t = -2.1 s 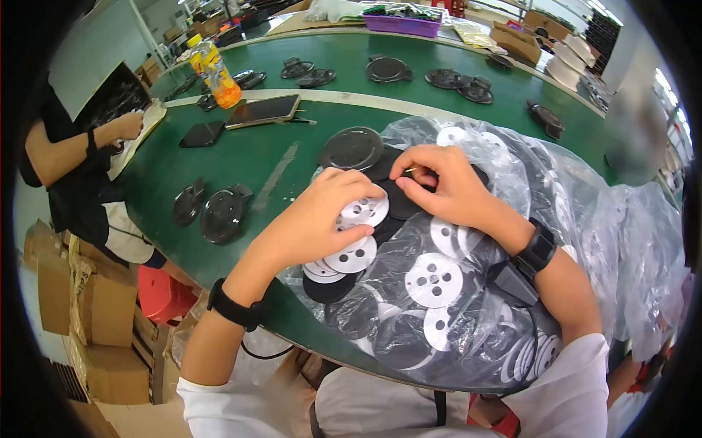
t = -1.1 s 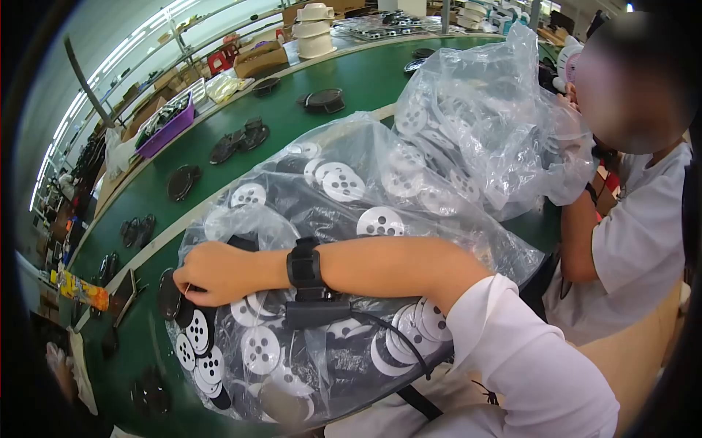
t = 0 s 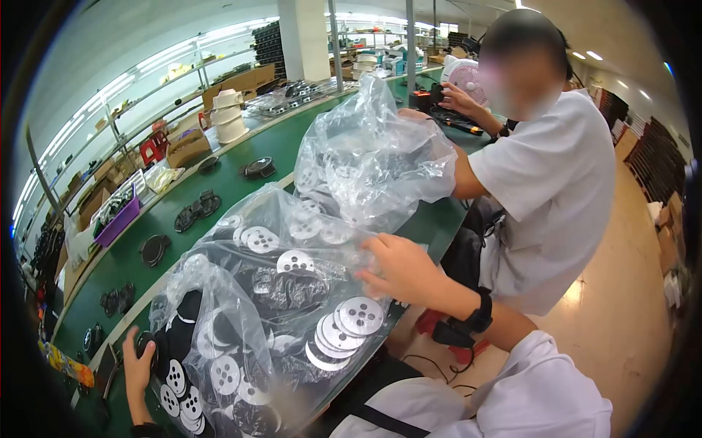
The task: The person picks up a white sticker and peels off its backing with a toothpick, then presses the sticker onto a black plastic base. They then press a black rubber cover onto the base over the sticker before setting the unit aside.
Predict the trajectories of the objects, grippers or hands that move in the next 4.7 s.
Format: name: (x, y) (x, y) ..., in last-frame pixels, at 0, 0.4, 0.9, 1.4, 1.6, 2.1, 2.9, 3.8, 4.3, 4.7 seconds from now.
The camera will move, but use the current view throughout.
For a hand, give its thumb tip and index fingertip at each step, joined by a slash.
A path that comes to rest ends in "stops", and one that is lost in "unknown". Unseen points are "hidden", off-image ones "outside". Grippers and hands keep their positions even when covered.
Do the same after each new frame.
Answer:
clear plastic bag of round stickers: (280, 307) (277, 307) (267, 311) (245, 338) (237, 341) (298, 282) (297, 313) (302, 315) (294, 314) (293, 323)
round black plastic base: (147, 348) (136, 375) (130, 397) stops
left hand: (148, 347)/(132, 327) (129, 373)/(117, 354) (185, 410)/(164, 390) (207, 402)/(180, 380) (218, 396)/(187, 369) (264, 362)/(222, 334) (203, 291)/(186, 268) (242, 235)/(234, 210) (248, 243)/(235, 225) (245, 255)/(237, 235)
right hand: (363, 274)/(370, 252) (377, 270)/(386, 246) (366, 260)/(379, 257) (241, 242)/(245, 255) (179, 247)/(182, 264) (337, 118)/(310, 112) (330, 366)/(332, 359) (402, 367)/(400, 363) (380, 375)/(360, 347) (106, 141)/(113, 151)

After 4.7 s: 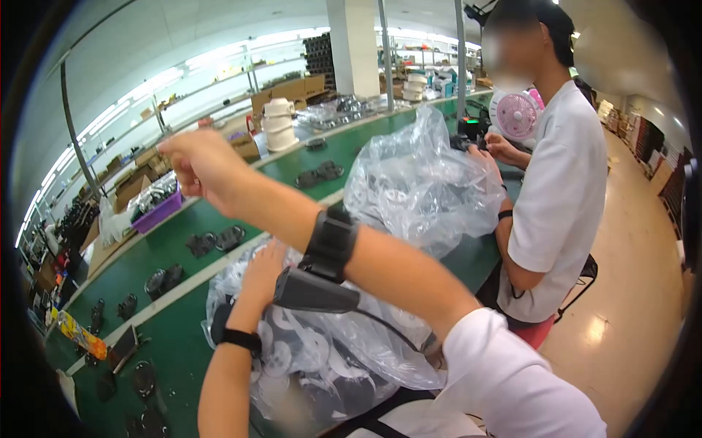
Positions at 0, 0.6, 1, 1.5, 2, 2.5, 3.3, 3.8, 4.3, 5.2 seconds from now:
wooden toothpick: hidden hidden (212, 296) (214, 308) (209, 318) (201, 311) (207, 320) (215, 331) (213, 322) (191, 331)
clear plastic bag of round stickers: (324, 334) (317, 320) (316, 334) stops
round black adhesive pad: hidden hidden (238, 362) (234, 360) (182, 329) (185, 328) (187, 334) (194, 342) (198, 335) (196, 334)
white sticker backing with holes: hidden hidden (238, 362) (237, 362) (188, 332) (194, 332) (199, 340) (209, 348) (214, 342) (232, 343)
left hand: (288, 265)/(281, 244) (273, 270)/(268, 249) (207, 320)/(205, 316) (250, 375)/(235, 352) (187, 324)/(184, 327) (199, 329)/(195, 319) (198, 326)/(197, 327) (209, 335)/(206, 336) (210, 334)/(204, 330) (193, 328)/(197, 336)
right hand: (164, 145)/(171, 155) (153, 268)/(159, 263) (207, 302)/(211, 303) (217, 313)/(216, 317) (213, 314)/(214, 315) (211, 309)/(203, 308) (222, 313)/(211, 315) (225, 324)/(222, 326) (221, 321)/(222, 315) (236, 333)/(218, 330)

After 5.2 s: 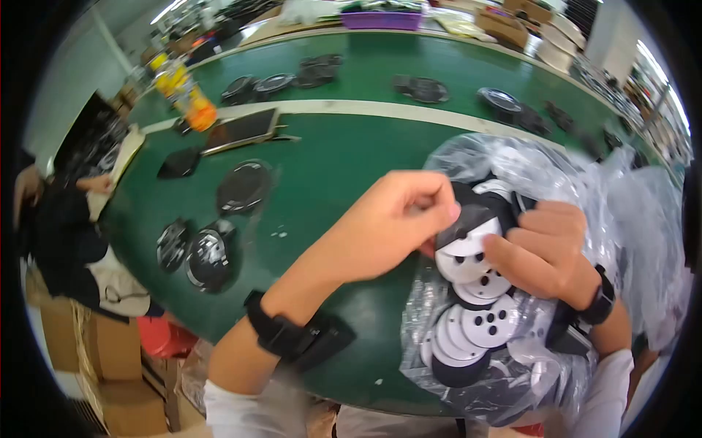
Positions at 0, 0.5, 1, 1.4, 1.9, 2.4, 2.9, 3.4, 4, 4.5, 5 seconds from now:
wooden toothpick: (437, 198) (409, 190) (496, 136) (515, 125) hidden hidden hidden hidden hidden hidden hidden
round black plastic base: (244, 186) (244, 186) (244, 186) (244, 186) (244, 186) (258, 164) (276, 139) (393, 186) (404, 182) (414, 186) (417, 188)
round black adhesive pad: (466, 222) (326, 91) (413, 140) (444, 171) (482, 188) (464, 189) (456, 194) (444, 197) (442, 196) (437, 194) (426, 197)
white sticker backing with holes: (467, 252) (373, 263) stops
left hand: (460, 203)/(451, 220) (270, 90)/(281, 98) (373, 113)/(384, 135) (407, 136)/(416, 155) (427, 151)/(423, 162) (267, 151)/(242, 131) (277, 143)/(264, 127) (389, 144)/(399, 139) (392, 136)/(388, 145) (401, 143)/(394, 156) (377, 138)/(389, 157)
right hand: (508, 258)/(499, 241) (420, 198)/(420, 210) (504, 131)/(488, 133) (513, 183)/(481, 120) (519, 223)/(465, 132) (497, 205)/(451, 145) (484, 194)/(441, 156) (478, 183)/(443, 158) (466, 187)/(440, 160) (459, 194)/(443, 159) (457, 203)/(446, 158)

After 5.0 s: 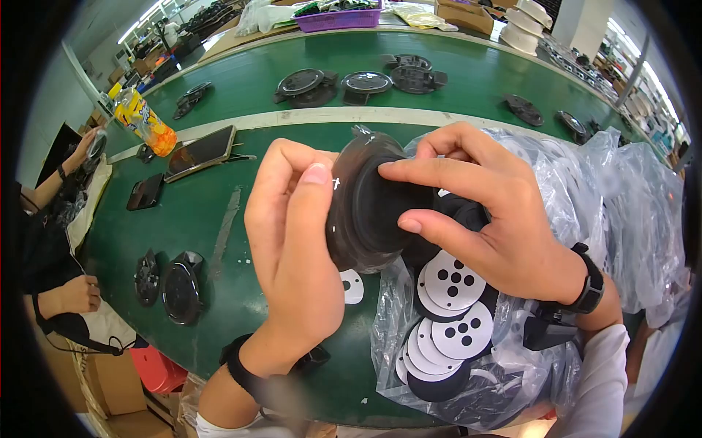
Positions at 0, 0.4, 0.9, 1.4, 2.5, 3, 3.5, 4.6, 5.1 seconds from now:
round black plastic base: (375, 203) (370, 207) (373, 205) (373, 182) (447, 32) stops
round black adhesive pad: (393, 204) (379, 206) (374, 208) (370, 184) (447, 30) stops
stack of black plastic bases: (318, 87) (318, 87) (318, 87) (318, 87) (318, 87) (318, 87) (425, 61) (278, 159) (278, 159)
left hand: (310, 164)/(329, 182) (312, 161)/(324, 180) (371, 176)/(327, 165) (383, 199)/(350, 138) (340, 267)/(336, 234) (350, 247)/(342, 229) (348, 242)/(340, 226) (348, 236)/(334, 223) (318, 173)/(310, 172)
right hand: (417, 220)/(398, 172) (411, 243)/(394, 178) (414, 238)/(419, 164) (420, 177)/(448, 211) (464, 115)/(430, 125) (473, 92)/(473, 72) (427, 64)/(436, 68) (316, 99)/(322, 100) (530, 74)/(541, 71)

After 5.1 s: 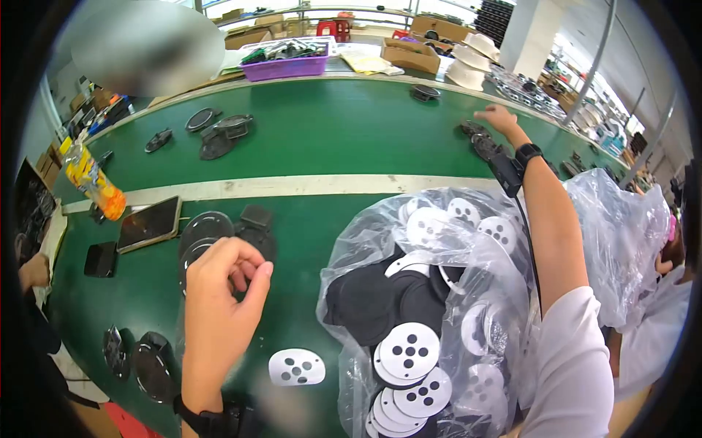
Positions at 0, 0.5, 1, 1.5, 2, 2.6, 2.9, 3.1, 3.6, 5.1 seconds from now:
white sticker backing with holes: (296, 367) (296, 367) (296, 367) (296, 367) (296, 367) (296, 367) (296, 367) (296, 367) (296, 367) outside
stack of black plastic bases: (225, 239) (225, 239) (219, 257) (216, 261) (165, 337) (172, 337) (178, 331) stops
stack of black plastic bases: (480, 140) (477, 140) (385, 158) (363, 162) (213, 295) (198, 319) (211, 324) stops
stack of black plastic bases: (226, 136) (226, 136) (226, 136) (226, 136) (226, 136) (226, 136) (226, 136) (226, 136) (307, 126) (254, 238)
left hand: (266, 270)/(259, 271) (262, 267)/(258, 272) (252, 290)/(239, 256) (246, 290)/(223, 251) (121, 264)/(102, 241) (223, 386)/(150, 327) (213, 412)/(136, 343) outside/(141, 392) (330, 369)/(324, 353) outside
right hand: (477, 116)/(488, 111) (474, 148)/(478, 119) (420, 158)/(406, 132) (389, 145)/(394, 133) (221, 254)/(239, 203) (185, 301)/(201, 253) (184, 235)/(215, 181) (259, 98)/(285, 92) (314, 145)/(328, 123) (418, 377)/(383, 347)

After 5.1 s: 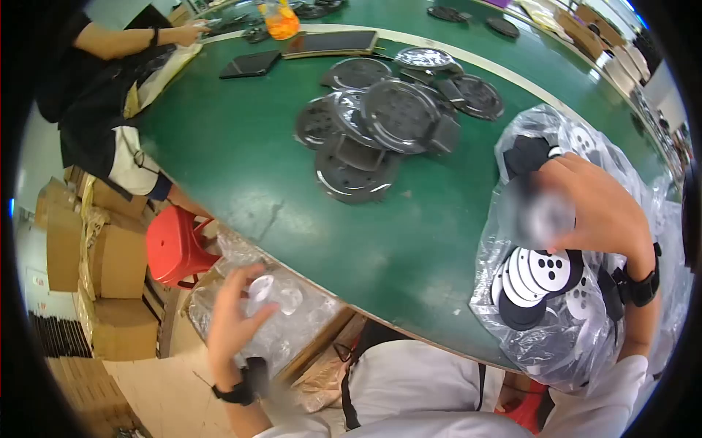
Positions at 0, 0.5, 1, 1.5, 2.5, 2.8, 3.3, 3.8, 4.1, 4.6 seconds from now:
wooden toothpick: hidden hidden hidden (574, 131) (566, 144) (576, 153) (560, 160) (544, 166) (536, 170) (594, 119)
round black adhesive pad: (545, 217) (577, 195) (544, 115) (540, 150) (536, 159) (540, 163) (551, 159) (524, 99) (461, 31) (565, 142)
white sticker backing with holes: (545, 217) (582, 195) (549, 113) (545, 146) (543, 157) (561, 163) (565, 165) (565, 133) (512, 196) (512, 196)
left hand: (275, 313)/(265, 281) (492, 262)/(497, 189) (558, 111)/(550, 87) (560, 150)/(555, 136) (560, 159)/(556, 148) (547, 163)/(560, 149) (569, 172)/(573, 153) (510, 59)/(519, 87) (428, 14)/(447, 29) (551, 103)/(550, 112)
right hand: (557, 241)/(551, 188) (600, 163)/(597, 165) (605, 122)/(586, 102) (593, 147)/(582, 117) (580, 166)/(580, 137) (568, 165)/(593, 150) (575, 184)/(591, 160) (585, 163)/(595, 146) (542, 198)/(558, 178) (599, 120)/(558, 113)

